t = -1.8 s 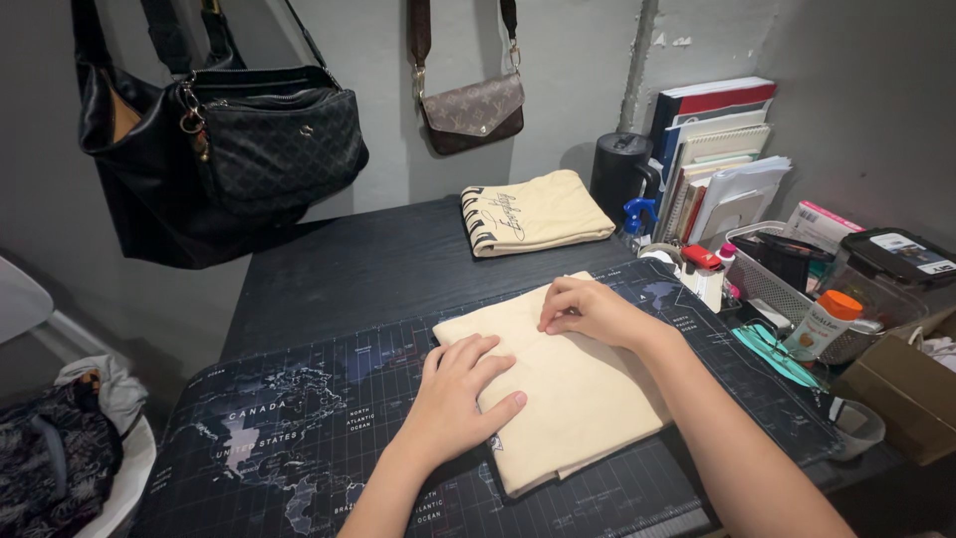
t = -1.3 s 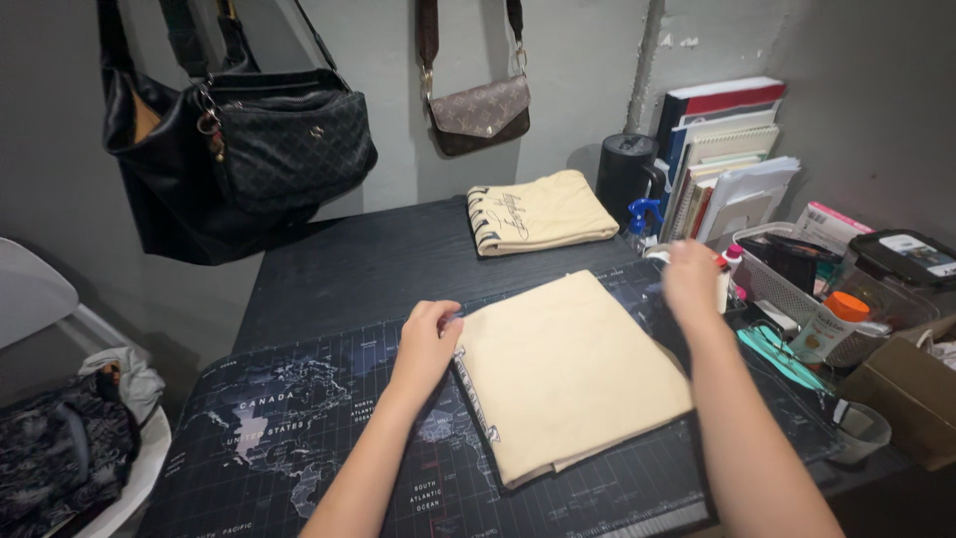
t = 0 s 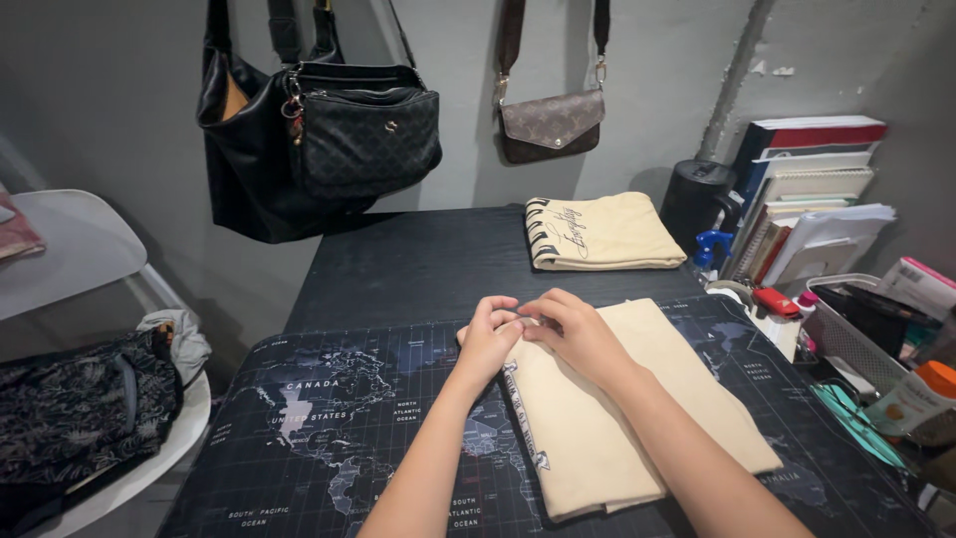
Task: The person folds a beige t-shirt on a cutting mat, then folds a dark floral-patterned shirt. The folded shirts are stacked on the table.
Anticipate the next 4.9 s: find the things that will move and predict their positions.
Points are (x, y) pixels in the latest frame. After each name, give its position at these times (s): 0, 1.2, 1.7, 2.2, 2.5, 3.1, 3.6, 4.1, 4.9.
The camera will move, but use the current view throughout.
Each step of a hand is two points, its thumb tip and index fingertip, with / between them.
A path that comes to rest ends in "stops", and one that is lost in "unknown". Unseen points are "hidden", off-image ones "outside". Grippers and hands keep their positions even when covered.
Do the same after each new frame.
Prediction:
right hand: (525, 336)/(524, 314) (554, 328)/(550, 319) (483, 376)/(480, 370) unknown

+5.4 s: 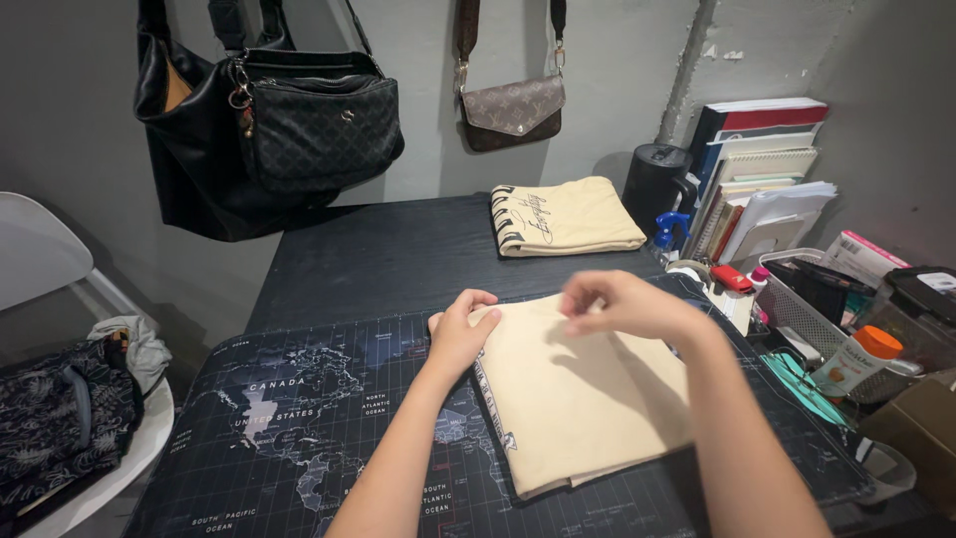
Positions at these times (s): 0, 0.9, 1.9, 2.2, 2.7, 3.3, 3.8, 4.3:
left hand: (499, 314)/(492, 301) (585, 373)/(584, 372) (597, 392)/(587, 390) (517, 347)/(509, 354) (589, 438)/(584, 434) (512, 399)/(511, 404) (583, 460)/(576, 454) (572, 457)/(566, 450)
right hand: (565, 330)/(561, 311) (593, 308)/(599, 302) (588, 312)/(590, 310) (586, 312)/(590, 310) stops

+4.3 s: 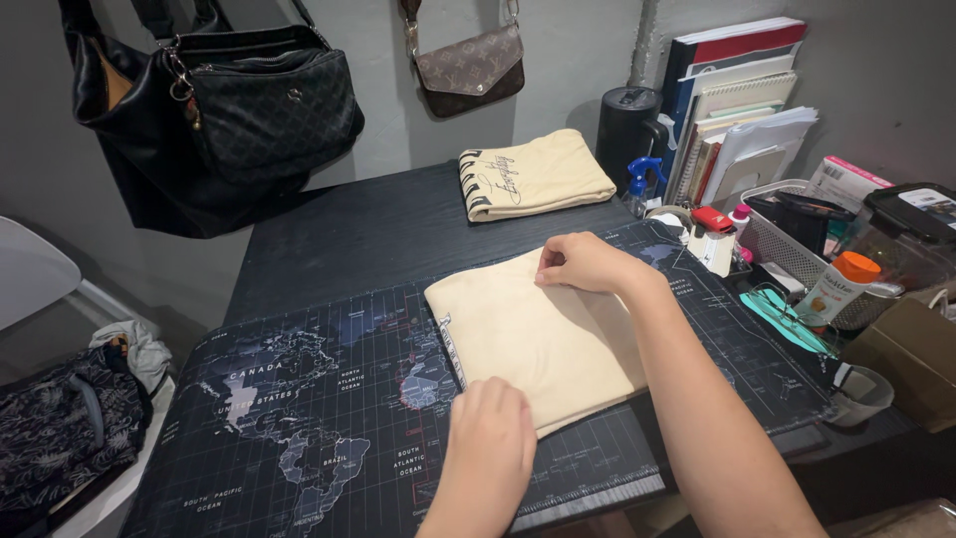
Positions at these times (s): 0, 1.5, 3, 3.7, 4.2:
beige t-shirt with red round logo: (539, 342) (539, 342) (539, 342) (537, 350) (573, 191)
left hand: (526, 415)/(520, 409) (526, 414)/(515, 411) (476, 310)/(436, 286) (475, 320)/(418, 281) (415, 290)/(368, 280)
right hand: (541, 281)/(545, 274) (542, 283)/(547, 276) (551, 258)/(576, 230) (574, 308)/(581, 289) (572, 131)/(587, 95)

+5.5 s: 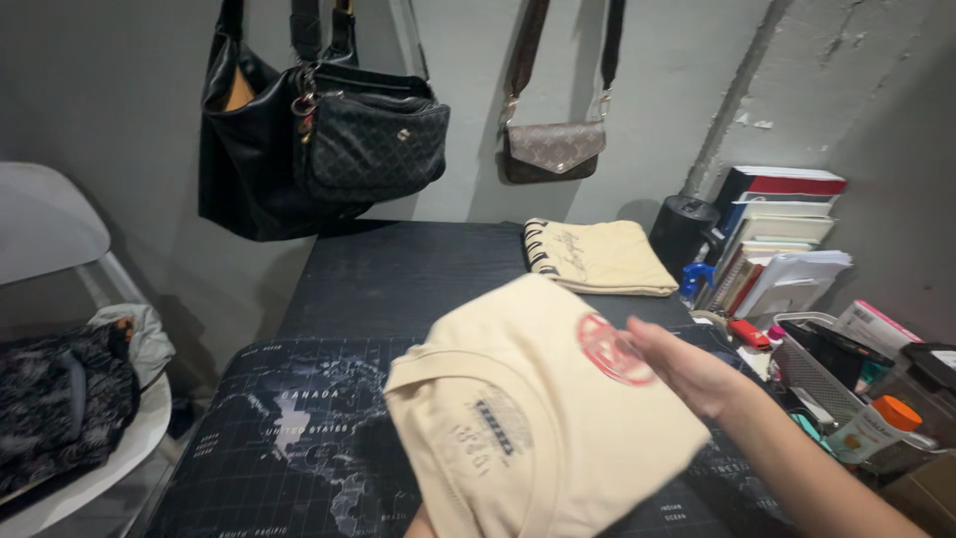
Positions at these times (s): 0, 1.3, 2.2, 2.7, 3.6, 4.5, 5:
beige t-shirt with red round logo: (545, 411) (602, 406) (605, 412) (605, 409) (616, 427) (609, 415) (609, 415)
left hand: (457, 336)/(528, 323) (543, 381)/(526, 360) (544, 381)/(529, 366) (551, 382)/(527, 361) (535, 406)/(504, 364) (598, 438)/(575, 443) (589, 444)/(573, 446)
right hand: (625, 323)/(590, 339) (557, 283)/(568, 243) (616, 261)/(621, 266) (599, 256)/(599, 257) (657, 415)/(657, 392) (631, 453)/(643, 437) (642, 395)/(645, 376)

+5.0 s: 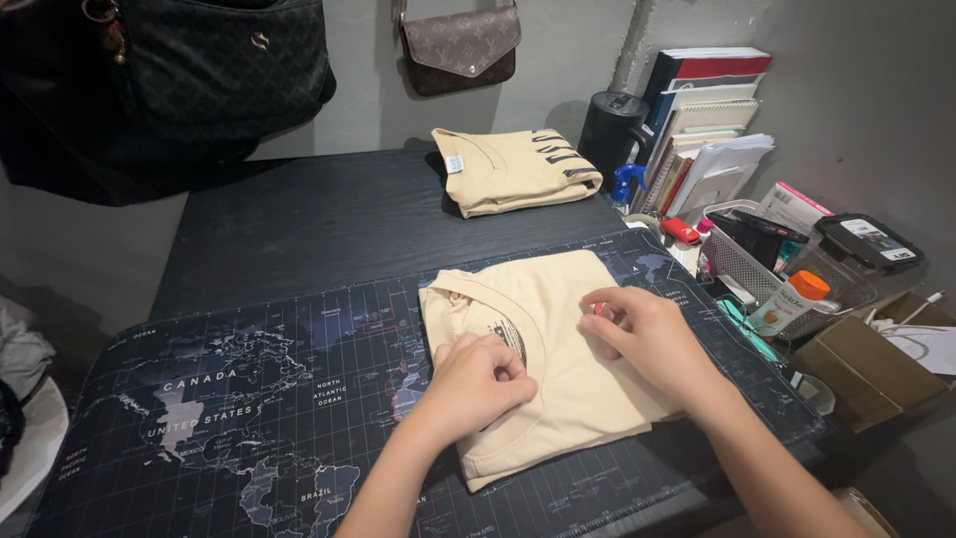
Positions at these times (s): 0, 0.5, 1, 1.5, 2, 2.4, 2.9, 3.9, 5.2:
left hand: (531, 390)/(514, 393) (530, 396)/(514, 398) (536, 376)/(517, 385) (528, 371)/(521, 391) (532, 387)/(531, 384) (533, 385)/(532, 384) (530, 386)/(525, 381) (543, 380)/(535, 386) (537, 373)/(533, 380)
right hand: (585, 328)/(588, 305) (573, 313)/(578, 311) (584, 487)/(593, 485) (582, 385)/(582, 369) (554, 391)/(551, 374) (554, 392)/(555, 378) (565, 384)/(575, 375) (556, 383)/(557, 368) (560, 388)/(550, 366)

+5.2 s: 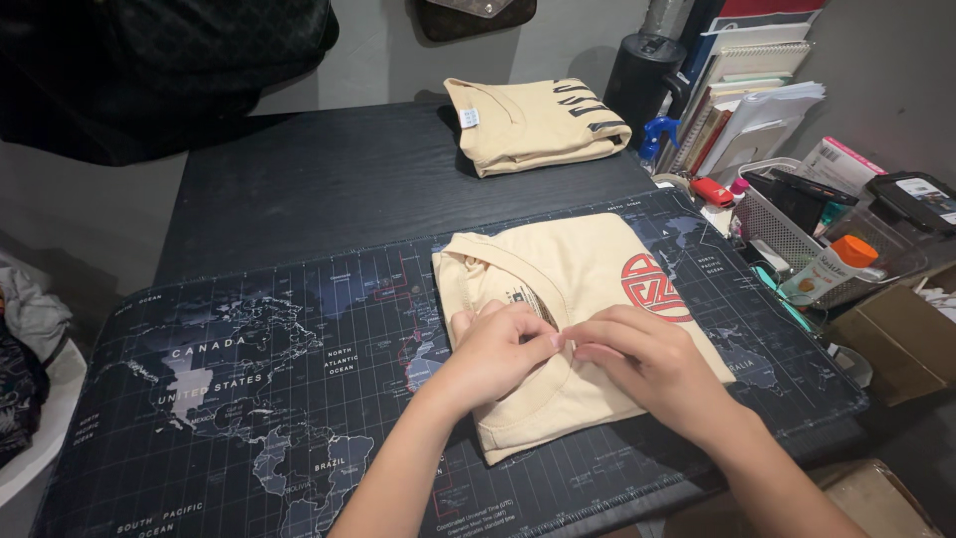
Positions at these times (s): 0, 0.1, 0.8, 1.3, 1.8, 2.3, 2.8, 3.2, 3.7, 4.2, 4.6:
left hand: (558, 346)/(553, 352) (559, 345)/(553, 352) (559, 342)/(551, 352) (569, 351)/(538, 375) (544, 429)/(519, 405) (543, 430)/(521, 402) (544, 432)/(537, 404) (548, 433)/(537, 400) (550, 433)/(532, 401) (546, 427)/(539, 404) (550, 414)/(540, 380)
right hand: (583, 362)/(573, 338) (583, 364)/(567, 342) (611, 532)/(606, 513) (589, 449)/(584, 423) (575, 447)/(572, 422) (566, 440)/(576, 422) (569, 426)/(573, 414) (573, 425)/(572, 410) (575, 425)/(575, 410) (570, 442)/(574, 420) (572, 443)/(582, 431)

